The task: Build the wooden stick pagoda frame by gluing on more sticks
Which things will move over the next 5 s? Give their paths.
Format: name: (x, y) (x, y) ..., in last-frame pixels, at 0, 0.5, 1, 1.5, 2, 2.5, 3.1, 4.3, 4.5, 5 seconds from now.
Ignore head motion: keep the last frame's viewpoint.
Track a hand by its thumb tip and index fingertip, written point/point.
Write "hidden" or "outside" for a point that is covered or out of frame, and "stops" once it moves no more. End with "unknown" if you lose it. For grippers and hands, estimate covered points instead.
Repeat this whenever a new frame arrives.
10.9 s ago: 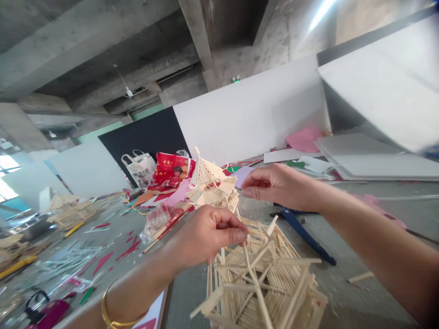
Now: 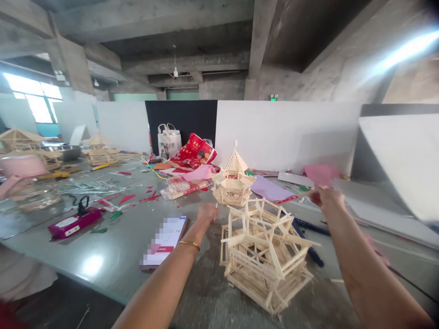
pair of wooden chopsticks: hidden hidden hidden (298, 160) (316, 153) (319, 157) (284, 167) (216, 212) (209, 217) (218, 209)
red and clear chopstick wrapper: hidden hidden hidden (274, 168) (195, 171) (150, 197) (105, 223) stops
left hand: (219, 205)/(215, 204) (217, 215)/(213, 216) (217, 207)/(214, 210) (264, 158)/(258, 156) (191, 175)/(188, 182) (157, 183)/(156, 181) (265, 173)/(260, 183) unknown
right hand: (316, 184)/(315, 185) (290, 198)/(289, 200) unknown

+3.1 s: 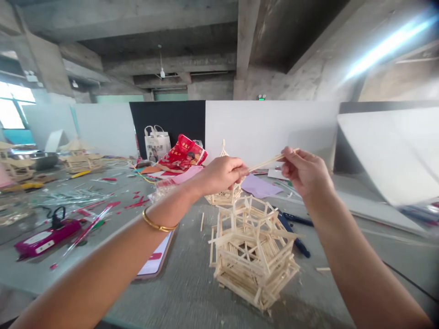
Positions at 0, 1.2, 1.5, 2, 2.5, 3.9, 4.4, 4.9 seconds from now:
pair of wooden chopsticks: (265, 164) (205, 214) (199, 219) (206, 211) (202, 217) stops
pink hot glue gun: (324, 229) (324, 229) (324, 229) (324, 229) (324, 229) (342, 232) (364, 214) (402, 232)
right hand: (286, 148)/(286, 156) (301, 153)/(302, 156) (308, 153)/(307, 157) (310, 178)/(314, 181) (379, 221)/(391, 229) (335, 215)/(341, 218) (335, 205)/(343, 205) (342, 212)/(348, 217)

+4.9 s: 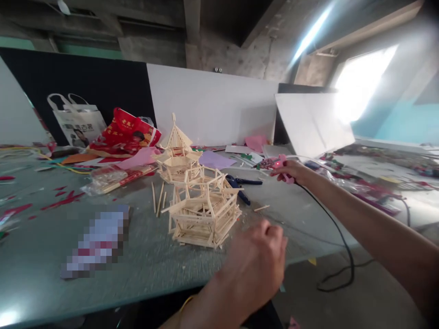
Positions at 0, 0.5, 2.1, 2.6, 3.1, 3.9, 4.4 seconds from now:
short wooden stick: (164, 201) (164, 201) (164, 201) (164, 201) (165, 197) (213, 163) (203, 165)
pink hot glue gun: (277, 164) (294, 171) (312, 160) hidden hidden (297, 103) (272, 95)
left hand: (278, 240)/(277, 239) (261, 220)/(266, 212) (281, 203)/(280, 204) (142, 189)/(145, 189) (171, 189)/(168, 189) (216, 170)/(215, 173) (209, 167)/(205, 171)
right hand: (270, 171)/(273, 173) (284, 182)/(286, 186) (297, 169)/(301, 174) unknown

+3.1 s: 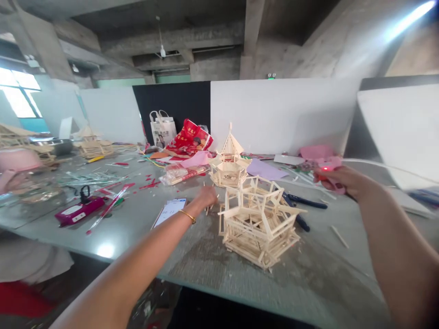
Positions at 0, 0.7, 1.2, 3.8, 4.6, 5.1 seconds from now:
short wooden stick: (215, 196) (291, 177) (273, 176) (268, 187) (269, 181) (267, 182)
pink hot glue gun: hidden (384, 141) (358, 143) (344, 151) (355, 145) (353, 147)
left hand: (220, 190)/(217, 189) (289, 184)/(285, 187) (275, 179)/(269, 182) (269, 189)/(263, 191) (271, 187)/(264, 189) (267, 186)/(262, 189)

